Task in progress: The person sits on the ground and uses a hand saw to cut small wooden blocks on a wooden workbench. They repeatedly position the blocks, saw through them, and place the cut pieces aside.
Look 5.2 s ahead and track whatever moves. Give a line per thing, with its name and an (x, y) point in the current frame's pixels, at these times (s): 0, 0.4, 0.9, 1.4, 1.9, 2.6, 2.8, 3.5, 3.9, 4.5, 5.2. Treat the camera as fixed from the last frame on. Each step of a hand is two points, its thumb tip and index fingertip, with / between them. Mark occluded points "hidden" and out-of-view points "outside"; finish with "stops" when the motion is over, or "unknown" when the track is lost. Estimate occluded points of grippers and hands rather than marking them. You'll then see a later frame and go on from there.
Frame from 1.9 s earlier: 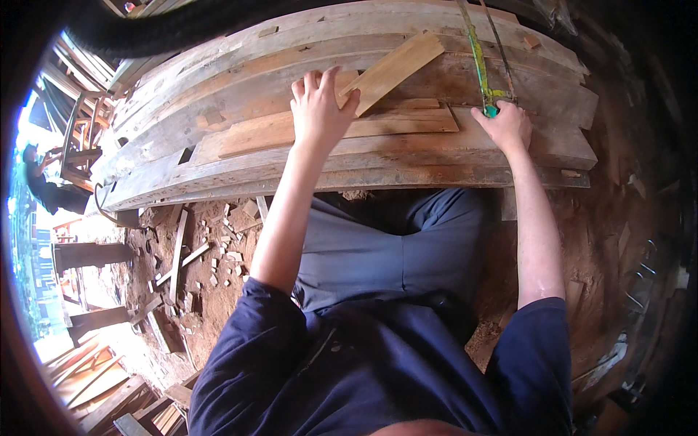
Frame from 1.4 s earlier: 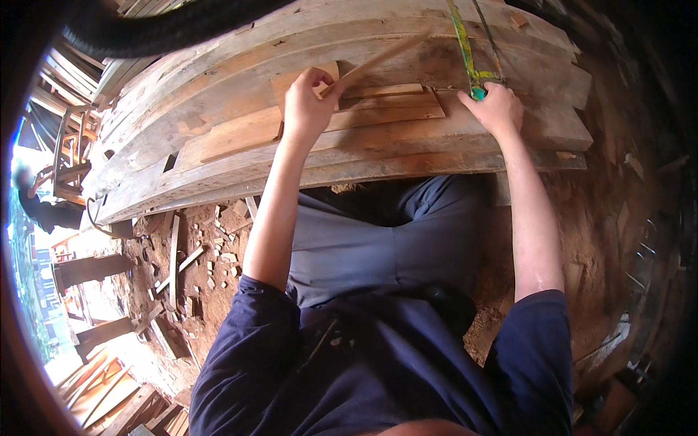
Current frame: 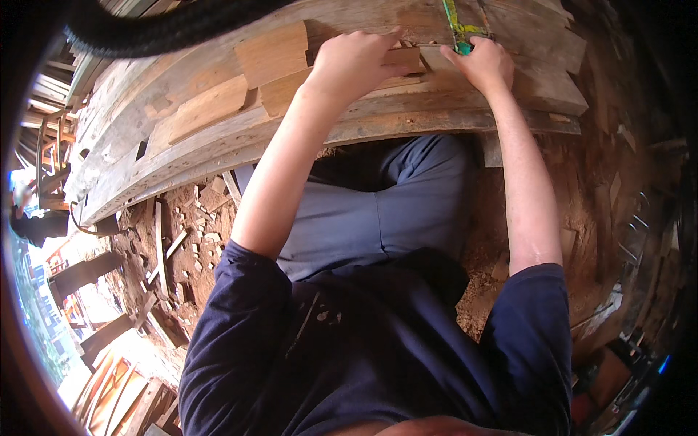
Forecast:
yellow-green hacksaw: (465, 15) (466, 11) (491, 8) (448, 52) (428, 61) (437, 67) (446, 75) (455, 85) (451, 84) (450, 83) (442, 83)
long thin wooden board: (327, 83) (334, 83) (334, 80) (340, 84) (341, 85) (344, 80) (347, 76) (356, 76) stops
left hand: (400, 61)/(394, 47) (377, 56)/(360, 61) (370, 45)/(356, 53) (377, 47)/(362, 57) (379, 52)/(363, 63) (394, 45)/(371, 58) (408, 40)/(379, 60) (418, 50)/(391, 64) (413, 43)/(387, 62) stops
right hand: (443, 48)/(469, 53) (448, 42)/(470, 52) (507, 55)/(507, 82) (480, 117)/(472, 151) (446, 132)/(442, 164) (456, 137)/(453, 166) (459, 151)/(456, 176) (461, 161)/(458, 183) (452, 154)/(451, 181) (441, 157)/(445, 182) (434, 151)/(438, 176)

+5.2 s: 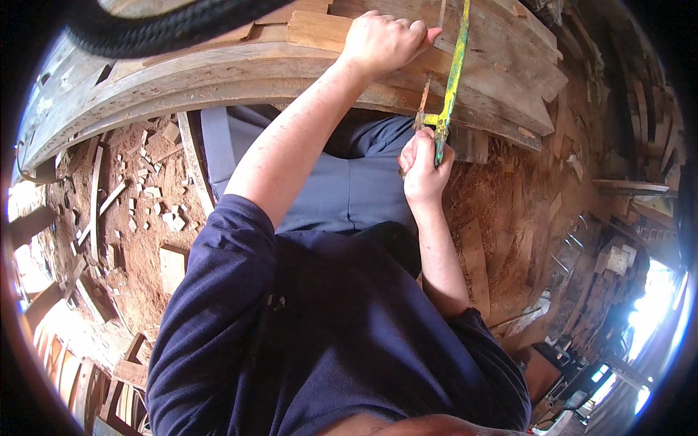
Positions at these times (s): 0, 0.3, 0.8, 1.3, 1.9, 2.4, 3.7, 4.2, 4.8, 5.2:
yellow-green hacksaw: (447, 74) (446, 74) (453, 73) (454, 72) (460, 72) (518, 88) (473, 55) (467, 79) (466, 67) (488, 64)
left hand: (435, 36)/(404, 40) (439, 37)/(405, 40) (433, 32)/(403, 37) (434, 33)/(403, 39) (429, 35)/(400, 41) (397, 72)/(390, 35) (416, 63)/(388, 41) (414, 54)/(384, 30) (416, 60)/(391, 36) (416, 62)/(391, 39)
right hand: (422, 131)/(420, 155) (415, 131)/(412, 151) (436, 133)/(435, 152) (447, 137)/(443, 156) (459, 137)/(453, 156) (500, 146)/(493, 165) (470, 106)/(466, 131) (465, 146)/(465, 169) (461, 129)/(460, 149) (468, 120)/(464, 144)

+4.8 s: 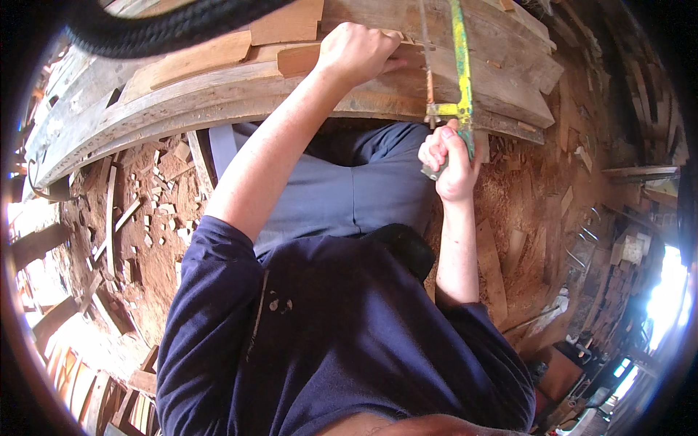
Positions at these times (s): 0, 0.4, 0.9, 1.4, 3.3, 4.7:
yellow-green hacksaw: (450, 65) (471, 60) (449, 57) (460, 56) (453, 50) (466, 34)
long thin wooden board: (351, 59) (354, 58) (352, 57) (353, 58) (354, 66) (336, 77)
left hand: (407, 65)/(381, 45) (407, 67)/(381, 47) (408, 69)/(382, 48) (409, 68)/(380, 47) (409, 71)/(378, 53) (390, 78)/(351, 62)
right hand: (452, 126)/(454, 147) (458, 116)/(457, 140) (450, 110)/(452, 131) (453, 110)/(453, 131) (450, 102)/(454, 120) (444, 61)/(470, 75)

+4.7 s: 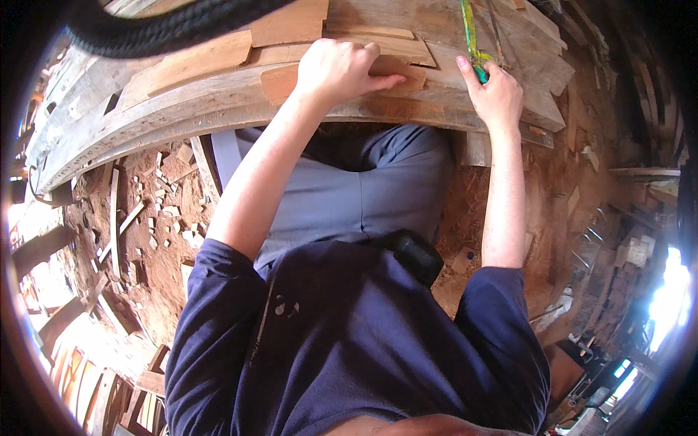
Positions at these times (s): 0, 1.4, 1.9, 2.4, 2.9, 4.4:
yellow-green hacksaw: (480, 35) (491, 25) stops
long thin wooden board: (344, 80) (343, 78) (344, 77) (346, 78) outside outside
left hand: (400, 81)/(359, 64) (405, 83)/(363, 65) (404, 83)/(363, 65) (402, 80)/(362, 62) outside outside
right hand: (457, 64)/(483, 78) (411, 60)/(419, 57) (413, 59)/(423, 56) (419, 31)/(434, 26) (417, 23)/(406, 27) (405, 23)/(406, 49)

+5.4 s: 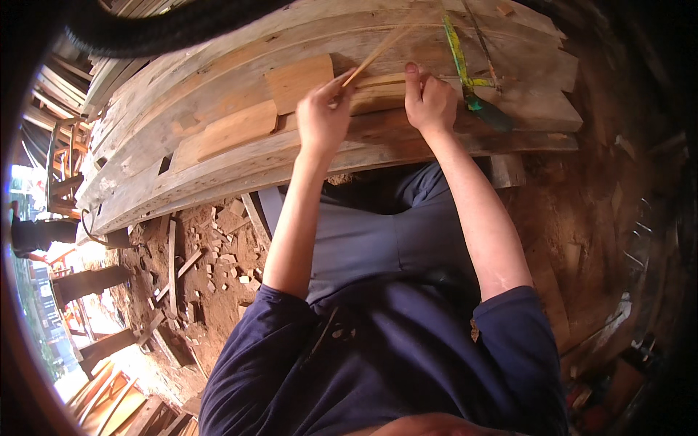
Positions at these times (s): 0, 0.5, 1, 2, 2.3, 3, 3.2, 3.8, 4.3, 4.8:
long thin wooden board: (382, 46) (259, 47) stops
short wide wooden board: (299, 83) (299, 83) (306, 82) (267, 58) (288, 72) (381, 86) (379, 86) (382, 83) hidden hidden
small narrow wooden strip: hidden hidden hidden hidden hidden (360, 50) (357, 61) (336, 90) stops
left hand: (349, 91)/(353, 75) (255, 64)/(250, 50) (321, 95)/(305, 57) (295, 65)/(287, 55) (300, 75)/(286, 70) (373, 55)/(370, 49) (368, 58)/(367, 55) (227, 77)/(270, 38) (199, 148)/(237, 98) (204, 159)/(234, 111)
right hand: (408, 68)/(416, 81) (416, 67)/(420, 81) (413, 68)/(419, 85) (413, 68)/(418, 85) (413, 68)/(418, 86) (389, 86)/(413, 84) (392, 78)/(415, 87) (399, 70)/(419, 84) (405, 82)/(425, 91) (405, 81)/(423, 89)

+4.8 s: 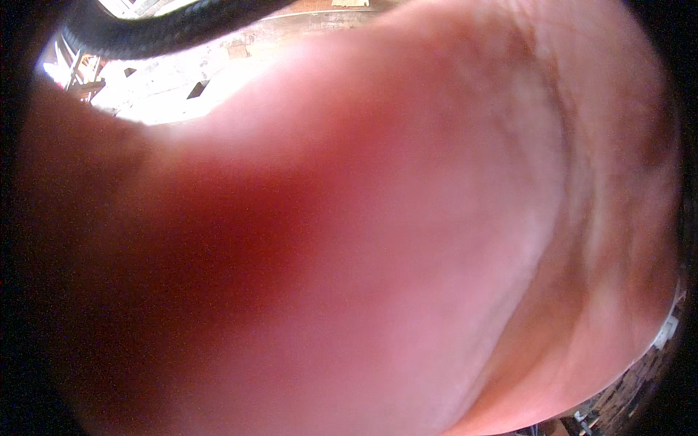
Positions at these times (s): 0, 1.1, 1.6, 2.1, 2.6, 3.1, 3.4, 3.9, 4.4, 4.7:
short wide wooden board: hidden hidden hidden hidden (454, 72) (459, 72) (423, 49) (403, 53) (422, 68) (450, 85)
right hand: (483, 90)/(493, 104) (488, 64)/(495, 80) (478, 60)/(491, 77) (485, 60)/(497, 78) (474, 69)/(483, 90) (483, 74)/(486, 85) (483, 72)/(497, 71) (486, 72)/(479, 93) (482, 79)/(485, 92) (522, 114)/(546, 117)

